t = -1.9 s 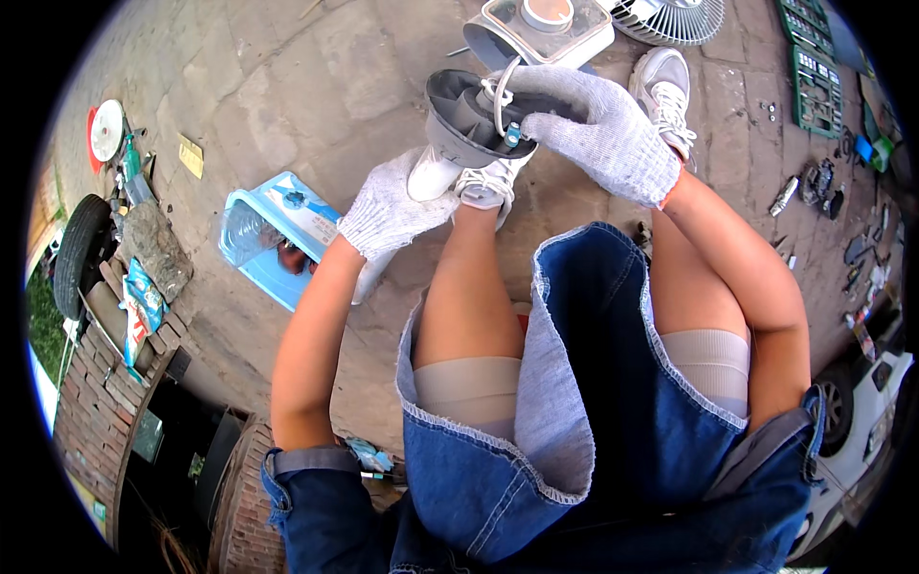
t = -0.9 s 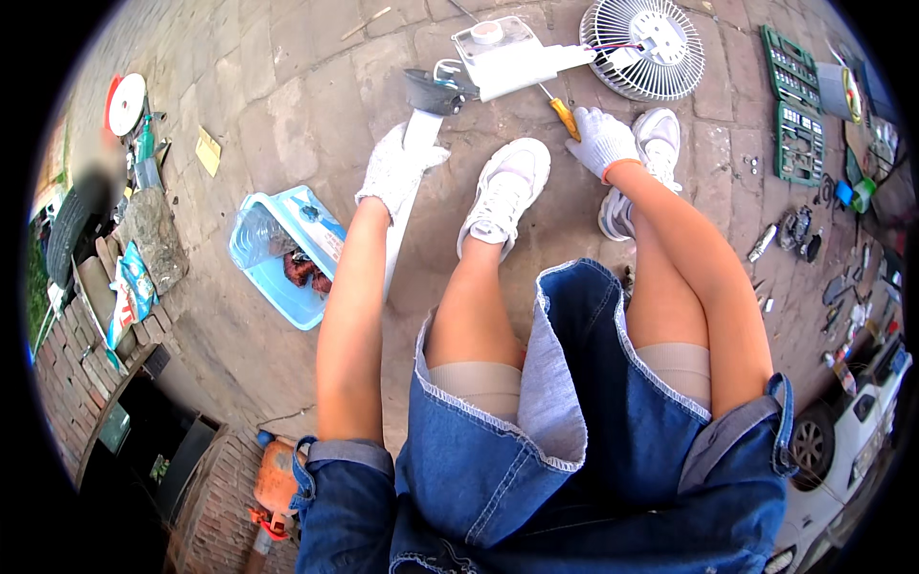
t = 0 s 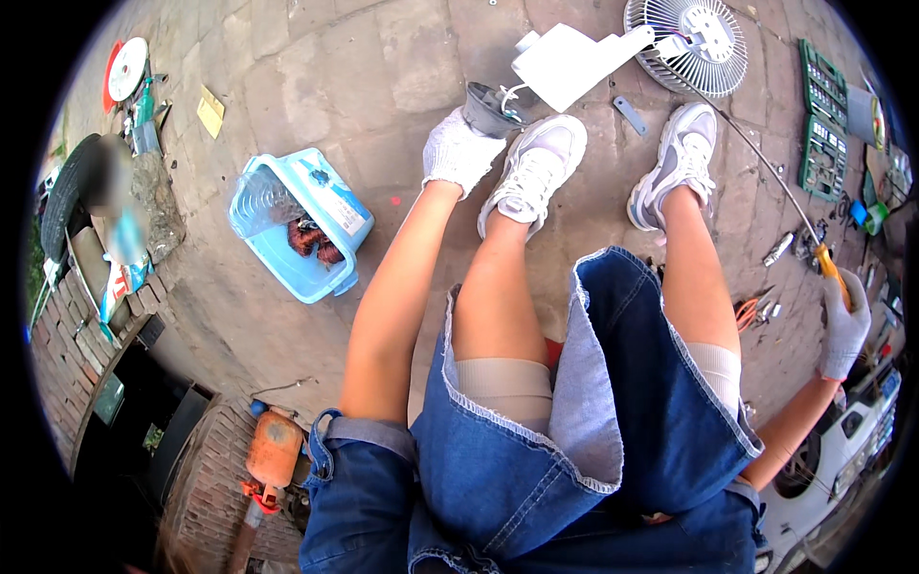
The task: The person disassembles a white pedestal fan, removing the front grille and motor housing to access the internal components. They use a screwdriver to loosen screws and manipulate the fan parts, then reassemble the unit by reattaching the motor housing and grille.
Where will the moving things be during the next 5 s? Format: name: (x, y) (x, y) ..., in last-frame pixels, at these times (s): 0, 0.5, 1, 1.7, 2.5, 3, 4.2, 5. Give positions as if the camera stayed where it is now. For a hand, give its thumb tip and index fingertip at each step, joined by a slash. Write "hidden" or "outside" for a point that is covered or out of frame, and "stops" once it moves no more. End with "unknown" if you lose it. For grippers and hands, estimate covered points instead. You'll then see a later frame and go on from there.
white fan pole with gray end: (474, 129) (606, 153) (527, 6) (469, 53) (462, 54) (462, 58) (455, 75) (450, 78)
white fan head with control housing: (617, 52) (686, 81) (698, 69) (661, 87) (660, 85) (656, 85) (644, 85) (642, 84)
long yellow-handled screwdriver: (783, 187) (783, 285) (754, 250) (696, 258) (695, 246) (701, 242) (707, 256) (700, 241)
small blue plastic clip: hidden (639, 171) (592, 136) (525, 118) (525, 120) (518, 122) (523, 166) (517, 157)
left hand: (499, 134)/(477, 124) (629, 209)/(616, 165) (578, 97)/(620, 67) (500, 98)/(535, 60) (498, 99)/(533, 60) (494, 97)/(527, 63) (504, 123)/(529, 103) (496, 119)/(523, 94)
right hand: (831, 279)/(834, 271) (834, 382)/(838, 365) (796, 342)/(795, 328) (761, 350)/(762, 335) (763, 337)/(763, 324) (773, 325)/(771, 311) (823, 314)/(797, 309) (821, 303)/(794, 284)

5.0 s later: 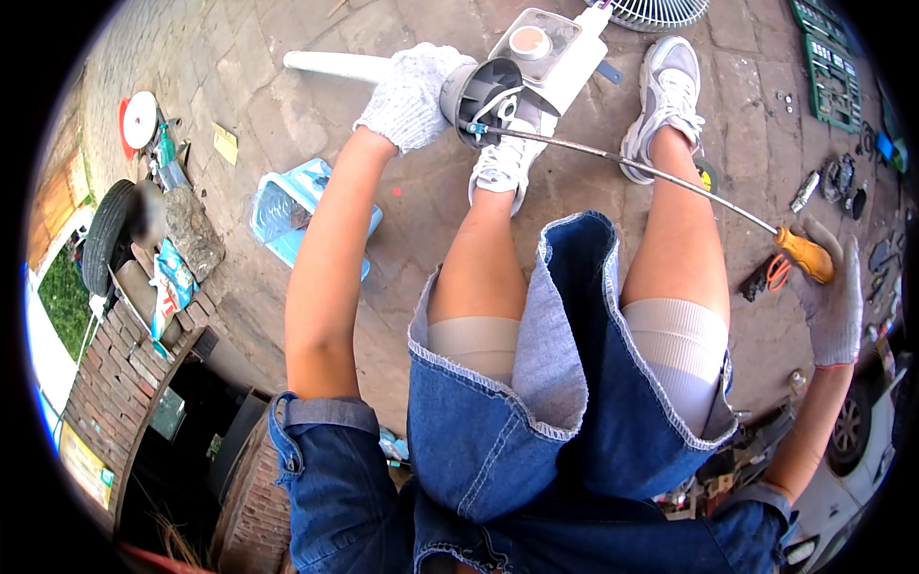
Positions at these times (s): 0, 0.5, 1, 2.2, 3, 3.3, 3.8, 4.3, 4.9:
white fan pole with gray end: (395, 73) (392, 70) (391, 72) (392, 73) (390, 73) (391, 73) (394, 73) (393, 73) (382, 47)
long yellow-handled screwdriver: (675, 179) (673, 177) (716, 173) (675, 189) (676, 188) (676, 189) (677, 191) (674, 193) (665, 200)
left hand: (449, 99)/(467, 70) (450, 94)/(466, 67) (458, 95)/(470, 76) (456, 99)/(474, 71) (461, 97)/(476, 76) (462, 97)/(475, 78) (458, 101)/(476, 79) (458, 99)/(476, 76) (457, 78)/(469, 68)
right hand: (848, 246)/(815, 226) (832, 238)/(811, 224) (850, 288)/(844, 265) (833, 280)/(822, 262) (833, 280)/(822, 258) (832, 279)/(821, 262) (832, 278)/(821, 262) (821, 256)/(802, 253) (812, 278)/(791, 253)

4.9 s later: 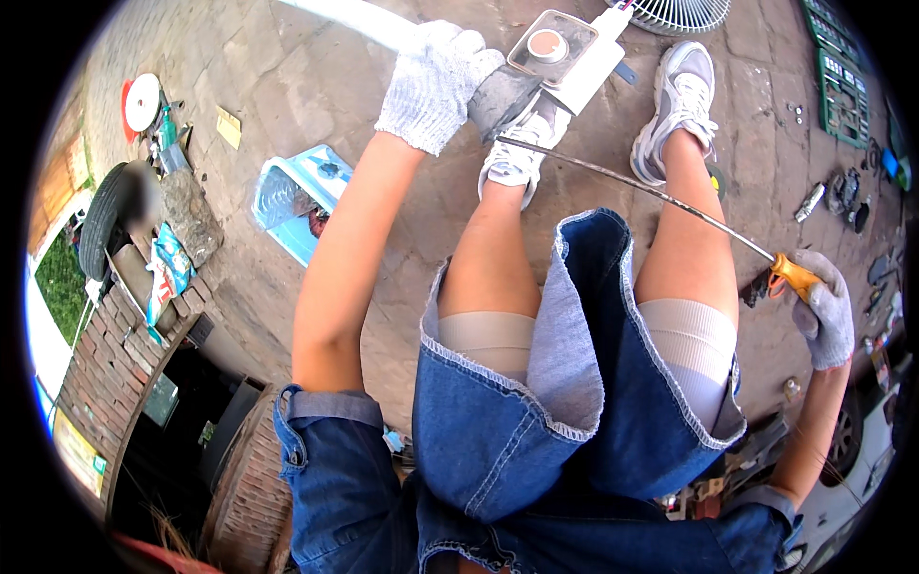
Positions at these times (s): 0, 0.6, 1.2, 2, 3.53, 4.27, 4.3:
white fan pole with gray end: (399, 34) (402, 57) (406, 66) (396, 70) (395, 79) stops
long yellow-handled screwdriver: (675, 202) (689, 195) (699, 180) (696, 172) (658, 131) (684, 141) (686, 136)
small blue plastic clip: hidden (476, 99) (475, 106) (493, 111) (532, 110) (613, 174) (613, 174)
left hand: (474, 70)/(487, 60) (458, 67)/(464, 48) (458, 74)/(464, 50) (465, 86)/(471, 57) (466, 80)/(471, 53) (462, 84)/(460, 57) (462, 84)/(462, 59)
right hand: (815, 287)/(796, 260) (820, 308)/(828, 262) (854, 247)/(821, 237) (853, 248)/(837, 202) (818, 239)/(815, 223) (711, 164)/(717, 145) (713, 164)/(720, 147)

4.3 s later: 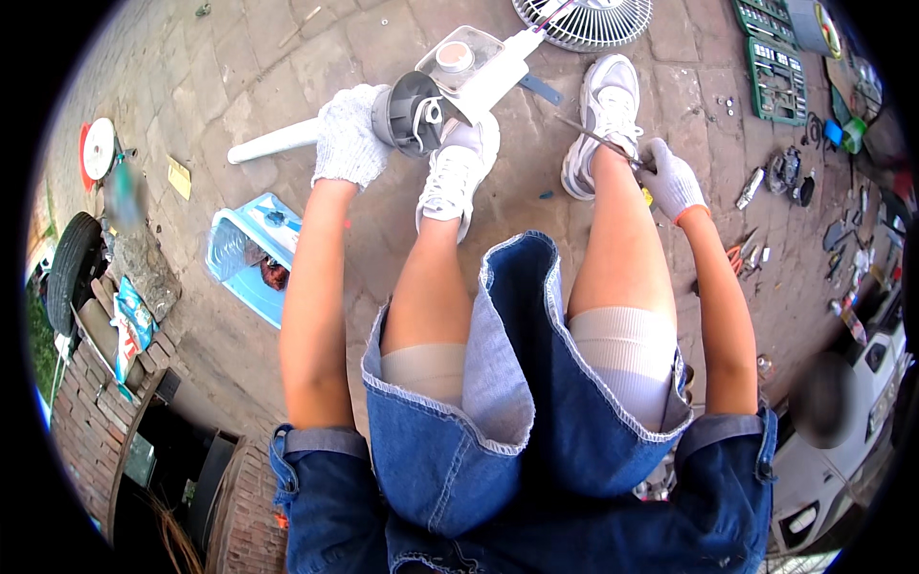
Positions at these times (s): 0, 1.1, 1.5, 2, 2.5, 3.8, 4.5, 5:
white fan pole with gray end: (327, 129) (339, 144) (263, 159) (266, 140) stops
white fan head with control housing: (520, 47) (530, 46) (579, 36) (578, 27) outside (494, 13) (475, 18) (485, 16)
long yellow-handled screwdriver: (615, 148) (651, 116) stops
left hand: (392, 124)/(391, 99) (416, 146)/(422, 119) (320, 166)/(321, 142) (327, 197)/(329, 181) outside (403, 130)/(401, 124) (405, 139)/(397, 138) (382, 137)/(376, 137)
right hand: (645, 170)/(651, 153) (479, 130)/(459, 120) (672, 27)/(674, 30) (661, 26)/(654, 22) unknown

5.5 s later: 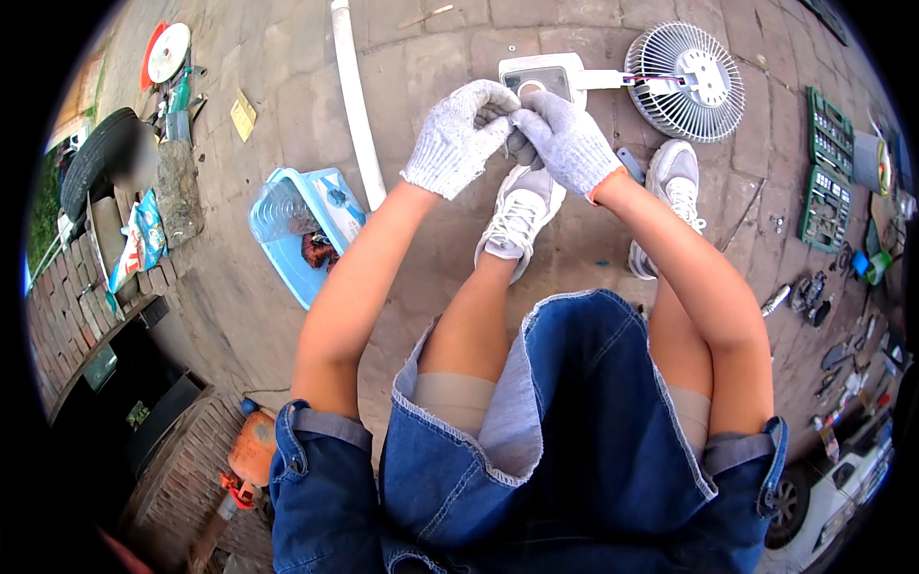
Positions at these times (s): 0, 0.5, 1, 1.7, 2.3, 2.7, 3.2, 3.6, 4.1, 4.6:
metal bolt: hidden (584, 160) (570, 145) (586, 141) (769, 233) (775, 228) hidden hidden hidden hidden
left hand: (507, 120)/(510, 106) (508, 65)/(517, 56) (468, 120)/(471, 112) (559, 140)/(560, 127) (504, 124)/(485, 81) (512, 138)/(485, 96) (513, 142)/(487, 110) (508, 144)/(487, 118) (512, 147)/(495, 120) (501, 150)/(489, 125)
right hand: (519, 115)/(517, 112) (601, 149)/(593, 153) (589, 130)/(572, 132) (600, 117)/(572, 116) (770, 228)/(767, 222) (755, 224)/(745, 216) (773, 230)/(761, 222) (692, 309)/(697, 307) (685, 310)/(689, 308) (755, 242)/(754, 244)

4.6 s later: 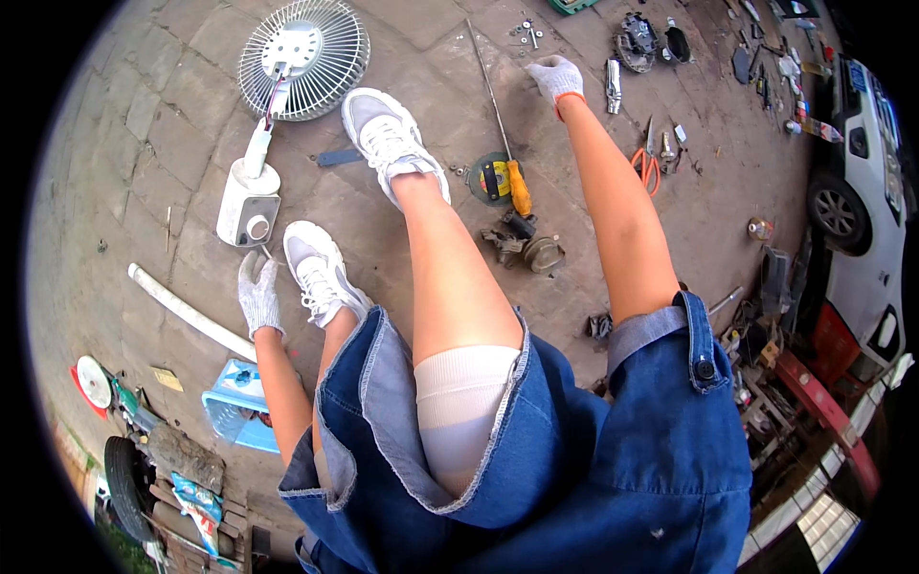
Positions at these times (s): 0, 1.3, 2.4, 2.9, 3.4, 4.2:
flat gray metal plate: (339, 156) (339, 156) (339, 156) (334, 165) (346, 103) (515, 61)
left hand: (268, 263)/(253, 253) (280, 312)/(269, 301) (289, 297)/(278, 285) (294, 293)/(284, 281) (291, 297)/(280, 286) (289, 303)/(278, 290)
right hand: (527, 67)/(533, 68) (458, 183)/(453, 176) (496, 95)/(504, 77) (347, 170)/(337, 156) (339, 107)/(347, 99) (486, 200)/(513, 160)

